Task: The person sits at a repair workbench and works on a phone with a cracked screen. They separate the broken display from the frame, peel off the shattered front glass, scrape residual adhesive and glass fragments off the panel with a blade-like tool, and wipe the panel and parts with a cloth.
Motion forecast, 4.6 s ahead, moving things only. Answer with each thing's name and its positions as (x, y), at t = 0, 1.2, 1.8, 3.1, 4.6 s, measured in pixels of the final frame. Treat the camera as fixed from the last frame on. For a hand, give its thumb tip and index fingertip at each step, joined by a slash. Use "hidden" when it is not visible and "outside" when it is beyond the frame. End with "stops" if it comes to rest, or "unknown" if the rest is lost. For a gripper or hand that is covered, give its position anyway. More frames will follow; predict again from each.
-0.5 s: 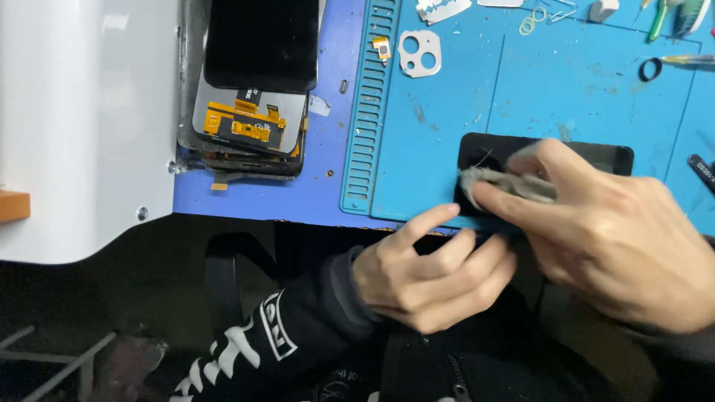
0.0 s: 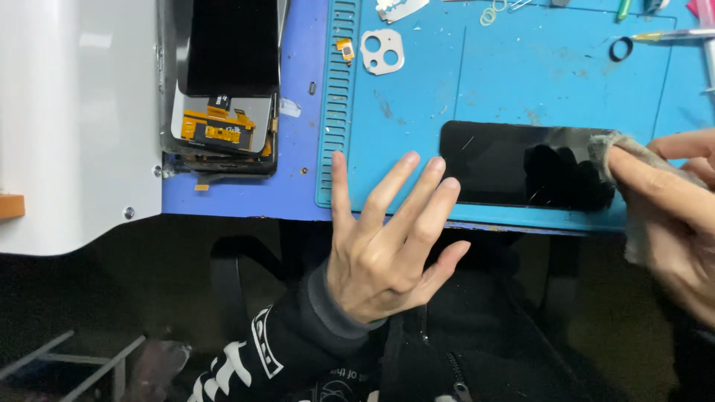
grey wiping cloth: (626, 162) (523, 158) (517, 162) (511, 167) (513, 191)
black phone display panel: (527, 165) (629, 144) (610, 140) (574, 149) (574, 149)
left hand: (462, 243)/(453, 186) (498, 232)/(511, 192) (484, 219)/(501, 186) (455, 228)/(461, 229) (449, 218)/(444, 228)
right hand: (634, 184)/(607, 158) (543, 194)/(500, 125) (535, 194)/(491, 130) (544, 193)/(493, 140) (531, 221)/(486, 172)

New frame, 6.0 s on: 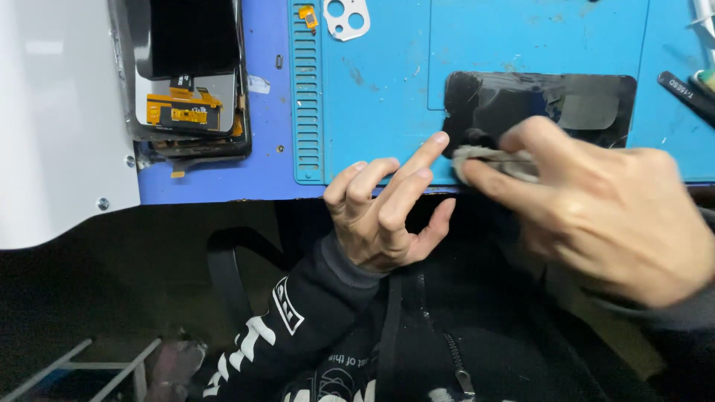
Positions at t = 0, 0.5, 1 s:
grey wiping cloth: (492, 162) (532, 162) (561, 160)
left hand: (444, 187)/(420, 175) (442, 188)/(430, 162) (454, 193)/(450, 149)
right hand: (531, 210)/(472, 157) (572, 205)/(509, 165) (589, 202)/(523, 159)

